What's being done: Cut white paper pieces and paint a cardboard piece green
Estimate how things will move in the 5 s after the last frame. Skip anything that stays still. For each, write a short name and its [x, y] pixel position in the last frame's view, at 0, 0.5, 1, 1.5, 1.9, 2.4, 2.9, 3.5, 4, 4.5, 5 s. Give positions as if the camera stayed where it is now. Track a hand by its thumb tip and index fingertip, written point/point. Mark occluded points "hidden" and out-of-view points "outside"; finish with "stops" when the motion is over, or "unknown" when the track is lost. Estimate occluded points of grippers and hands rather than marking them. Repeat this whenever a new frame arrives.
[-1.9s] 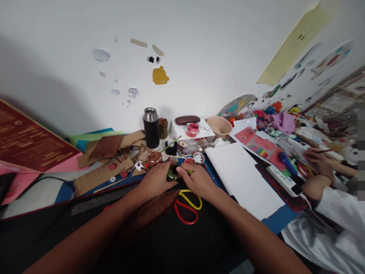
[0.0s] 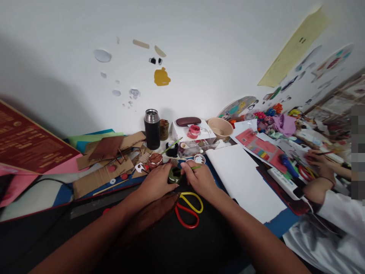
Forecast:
green paintbrush: [191, 169] [190, 173] [193, 169] [191, 171] [189, 172] [193, 170] [193, 169] [203, 165] [201, 167] [191, 170] [188, 171]
left hand: [175, 184]/[175, 172] [174, 184]/[176, 171] [173, 184]/[175, 162] [175, 184]/[175, 166] stops
right hand: [181, 164]/[182, 176] [180, 166]/[181, 178] [181, 164]/[182, 175] [181, 164]/[182, 176] [180, 165]/[182, 177] [184, 163]/[183, 175] [183, 165]/[183, 176] [203, 155]/[198, 166] [206, 155]/[200, 167] [182, 166]/[181, 176] [179, 168]/[181, 177]

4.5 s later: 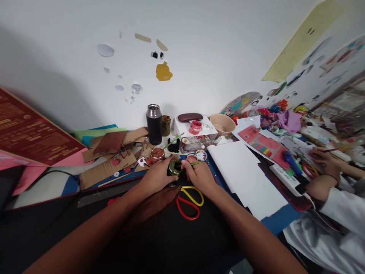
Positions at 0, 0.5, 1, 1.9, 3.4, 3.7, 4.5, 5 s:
green paintbrush: [192, 164] [189, 165] [190, 163] [185, 165] [195, 160] [202, 157] [195, 159] [189, 164]
right hand: [183, 160]/[182, 170] [180, 163]/[182, 171] [182, 162]/[183, 168] [176, 163]/[179, 170] [191, 151]/[189, 164] [203, 144]/[197, 159] [185, 155]/[184, 167] [180, 161]/[181, 168]

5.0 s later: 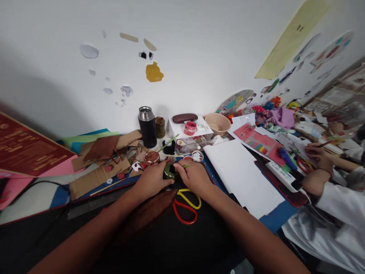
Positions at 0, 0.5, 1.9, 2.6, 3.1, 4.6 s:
green paintbrush: [184, 167] [184, 166] [188, 165] [188, 165] [197, 160] [198, 162]
right hand: [175, 164]/[176, 172] [175, 163]/[175, 172] [178, 162]/[179, 172] [177, 161]/[179, 173] [196, 150]/[193, 162] [206, 147]/[201, 161]

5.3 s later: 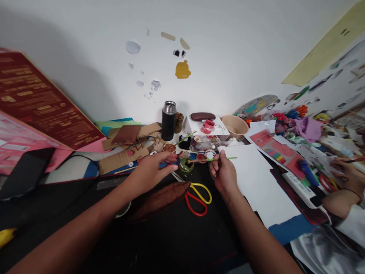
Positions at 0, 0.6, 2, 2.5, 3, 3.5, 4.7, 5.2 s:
green paintbrush: [212, 160] [199, 170] [170, 174] [162, 168] [168, 172] [163, 179] stops
boat-shaped cardboard piece: [160, 200] [161, 201] [130, 174] [130, 175] [130, 176] stops
left hand: [177, 167]/[176, 160] [140, 226]/[145, 195] [105, 188]/[104, 190] stops
right hand: [222, 147]/[215, 159] [210, 156]/[203, 168] [182, 158]/[176, 172] [163, 158]/[159, 169] [166, 165]/[160, 175] [159, 172]/[152, 181] stops

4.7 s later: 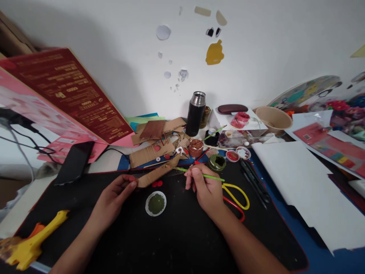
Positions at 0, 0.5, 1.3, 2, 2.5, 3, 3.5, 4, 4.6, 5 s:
green paintbrush: [198, 174] [198, 174] [201, 171] [203, 167] [199, 171] [204, 164] [203, 168] [205, 167] [204, 164] [204, 163]
right hand: [193, 168]/[185, 177] [193, 167]/[185, 176] [198, 163]/[189, 173] [200, 160]/[192, 170] [195, 165]/[186, 174] [202, 158]/[194, 167] [199, 161]/[190, 170] [202, 161]/[192, 170] [203, 157]/[195, 167] [203, 157]/[195, 167]

